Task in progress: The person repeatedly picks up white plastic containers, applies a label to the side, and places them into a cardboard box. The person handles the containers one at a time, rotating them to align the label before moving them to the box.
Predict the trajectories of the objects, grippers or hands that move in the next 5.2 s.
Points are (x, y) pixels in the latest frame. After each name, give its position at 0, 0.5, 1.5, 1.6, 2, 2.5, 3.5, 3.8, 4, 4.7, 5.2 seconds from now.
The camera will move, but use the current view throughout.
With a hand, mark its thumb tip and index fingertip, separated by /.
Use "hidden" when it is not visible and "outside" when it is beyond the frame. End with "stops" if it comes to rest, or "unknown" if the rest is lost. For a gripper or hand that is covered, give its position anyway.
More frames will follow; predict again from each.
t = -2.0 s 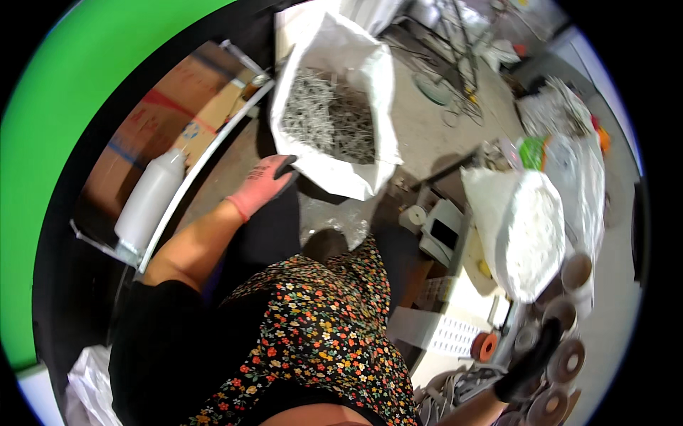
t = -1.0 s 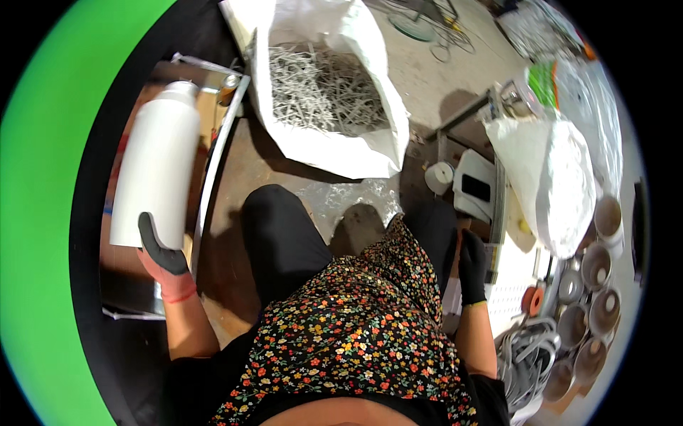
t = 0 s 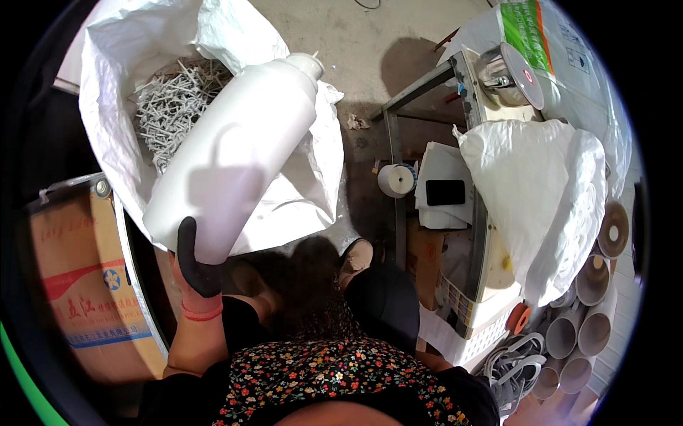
white plastic jug with handle: (237, 158) (290, 151) outside outside outside outside outside outside outside outside outside
left hand: (208, 230)/(192, 212) (235, 189)/(220, 161) (209, 419)/(225, 388) (246, 421)/(265, 402) (237, 381)/(264, 372) (243, 384)/(260, 356) unknown
right hand: (387, 327)/(384, 327) (378, 329)/(377, 329) (454, 416)/(467, 396) outside/(461, 408) (438, 425)/(449, 406) outside outside outside outside (396, 385)/(392, 372) (374, 382)/(372, 363)

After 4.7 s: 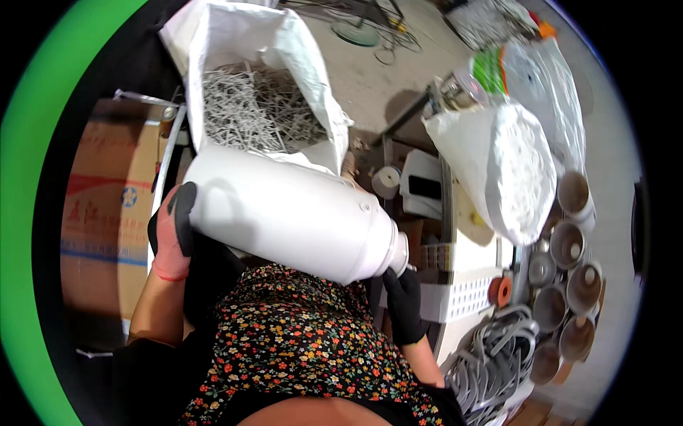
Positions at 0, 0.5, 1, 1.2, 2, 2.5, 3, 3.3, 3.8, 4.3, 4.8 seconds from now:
white plastic jug with handle: (293, 215) (289, 230) (285, 240) (296, 220) (317, 217) (349, 237) (328, 239) (315, 244) (333, 134) (305, 237) (301, 236)
left hand: (188, 189)/(202, 187) (206, 247)/(200, 229) (216, 257)/(212, 239) (194, 188)/(197, 174) (273, 138)/(287, 134) (321, 159)/(329, 160) (291, 187)/(296, 190) (279, 190)/(286, 193) (242, 77)/(242, 72) (288, 261)/(304, 204) (285, 256)/(299, 203)
right hand: (386, 268)/(381, 256) (362, 298)/(360, 277) (360, 304)/(356, 286) (358, 313)/(353, 293) (357, 310)/(349, 296) (408, 308)/(404, 298) (360, 320)/(363, 303) (345, 326)/(343, 314) (385, 209)/(402, 178) (311, 263)/(303, 251) (517, 189)/(515, 181)

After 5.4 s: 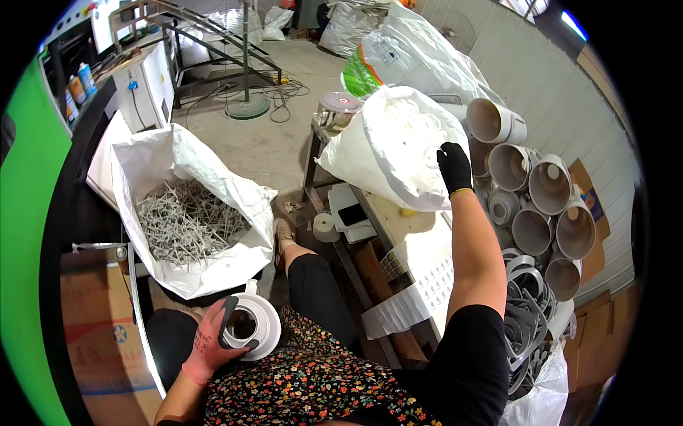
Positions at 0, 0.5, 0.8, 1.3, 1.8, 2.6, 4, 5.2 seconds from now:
white plastic jug with handle: (250, 325) (254, 330) (257, 329) (265, 322) (256, 317) (257, 327) (229, 288) (234, 288)
white sealing ring: hidden (273, 289) (266, 320) (268, 331) hidden hidden hidden hidden
left hand: (248, 349)/(233, 304) (262, 359)/(241, 306) (266, 361)/(242, 304) (279, 360)/(261, 302) (292, 373)/(291, 330) (228, 281)/(232, 286) (174, 204)/(181, 200) (182, 201)/(191, 196)
right hand: (439, 153)/(442, 148) (285, 279)/(271, 267) (277, 308)/(267, 294) (283, 352)/(270, 337) (300, 358)/(293, 355) (343, 340)/(340, 331) (413, 286)/(419, 282) (414, 288)/(418, 288)

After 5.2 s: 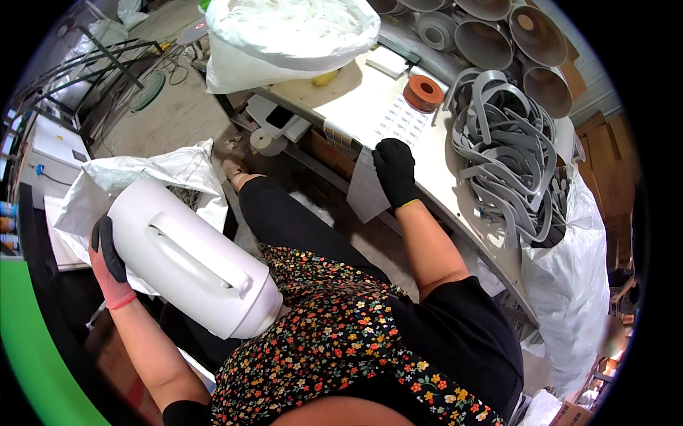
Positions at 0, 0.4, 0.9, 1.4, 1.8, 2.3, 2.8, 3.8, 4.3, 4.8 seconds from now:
white plastic jug with handle: (196, 259) (195, 259) (199, 250) (187, 261) (226, 203) (181, 262) (206, 263) (203, 246) (210, 235) (206, 239)
small white label sticker: hidden hidden (262, 165) (165, 202) hidden hidden hidden hidden hidden hidden
clear plastic sleeve: hidden hidden hidden hidden hidden hidden hidden hidden (419, 55) (413, 27)
left hand: (105, 225)/(110, 214) (113, 229)/(109, 212) (109, 225)/(108, 212) (106, 209)/(112, 197) (124, 239)/(128, 221) (89, 233)/(99, 206) (112, 217)/(131, 203) (125, 200)/(143, 193) (135, 201)/(145, 196) (133, 194)/(144, 189)
right hand: (377, 152)/(380, 150) (377, 150)/(377, 148) (276, 160)/(258, 123) (164, 206)/(143, 153) (231, 169)/(211, 173) (241, 211)/(234, 184) (360, 111)/(361, 98) (369, 66)/(376, 56) (398, 60)/(406, 59) (422, 44)/(426, 45)

